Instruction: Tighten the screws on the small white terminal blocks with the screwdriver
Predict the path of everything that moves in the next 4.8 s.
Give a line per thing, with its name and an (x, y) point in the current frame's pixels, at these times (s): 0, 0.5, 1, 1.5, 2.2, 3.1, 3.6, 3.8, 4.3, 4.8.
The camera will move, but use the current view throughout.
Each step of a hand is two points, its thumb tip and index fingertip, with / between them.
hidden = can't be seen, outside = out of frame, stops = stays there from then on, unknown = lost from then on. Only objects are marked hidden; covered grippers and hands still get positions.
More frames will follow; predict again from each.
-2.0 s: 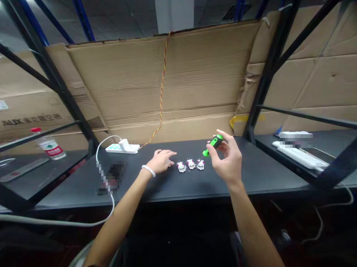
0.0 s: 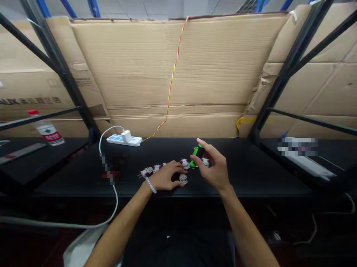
right hand: (192, 157)/(195, 140) (193, 157)/(197, 139) (192, 159)/(196, 140) (195, 156)/(194, 141) (195, 156)/(196, 143) (201, 153)/(197, 137) (200, 155)/(197, 139) (200, 153)/(198, 140) (202, 154)/(198, 136) (198, 155)/(197, 139)

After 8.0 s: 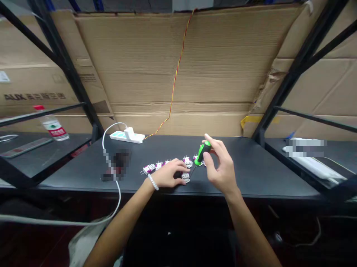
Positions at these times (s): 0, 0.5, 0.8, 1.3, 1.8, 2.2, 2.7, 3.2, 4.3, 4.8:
green and black screwdriver: (201, 154) (202, 155) (203, 154) (205, 153) (208, 152) (215, 150) (215, 150) (222, 149) (198, 155) (192, 155)
left hand: (188, 185)/(192, 174) (188, 185)/(192, 174) (188, 185)/(193, 173) (188, 185)/(192, 174) (186, 184)/(192, 174) (188, 177)/(189, 182) (187, 174)/(186, 178) (191, 170)/(190, 172) (181, 177)/(187, 174) (181, 176)/(186, 176)
right hand: (205, 153)/(203, 136) (200, 155)/(203, 137) (207, 154)/(206, 133) (204, 152)/(208, 133) (207, 151)/(212, 132) (213, 149)/(220, 130) (213, 149)/(221, 130) (220, 147)/(228, 129) (194, 155)/(199, 137) (193, 158)/(194, 138)

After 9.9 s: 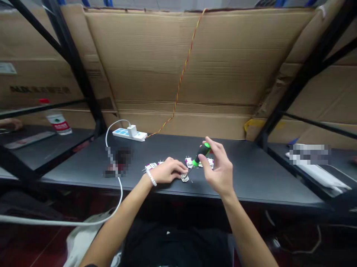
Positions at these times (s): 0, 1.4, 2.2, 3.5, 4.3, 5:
green and black screwdriver: (200, 155) (199, 155) (199, 154) (209, 152) (213, 150) (226, 148)
left hand: (183, 177)/(189, 176) (184, 177)/(189, 177) (183, 178)/(189, 177) (185, 184)/(187, 174) (185, 181)/(191, 177) (188, 182)/(194, 185)
right hand: (201, 155)/(205, 138) (201, 157)/(201, 139) (199, 157)/(203, 138) (207, 151)/(213, 137) (210, 149)/(218, 137) (222, 145)/(232, 134)

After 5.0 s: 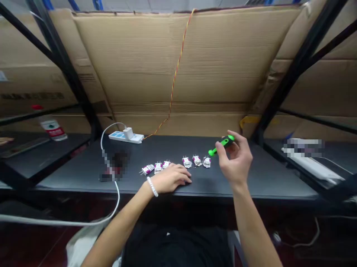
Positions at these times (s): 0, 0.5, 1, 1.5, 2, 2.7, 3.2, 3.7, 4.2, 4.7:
green and black screwdriver: (220, 146) (220, 146) (222, 146) (222, 146) (222, 146) (219, 149) (201, 156) (197, 157) (197, 157) (199, 161)
white and purple terminal block: (166, 165) (166, 165) hidden hidden hidden (170, 172) (181, 181) stops
left hand: (185, 182)/(192, 185) (186, 180)/(188, 183) (181, 172)/(182, 173) (181, 170)/(179, 164) (183, 168)/(183, 158) (172, 178)/(175, 170) (185, 194)/(186, 177) stops
right hand: (216, 144)/(226, 132) (216, 144)/(225, 133) (219, 144)/(227, 132) (218, 143)/(228, 133) (219, 144)/(227, 132) (215, 147)/(223, 133) (196, 158)/(200, 142) (194, 159)/(198, 143) (193, 160)/(195, 143) (195, 157)/(198, 147)

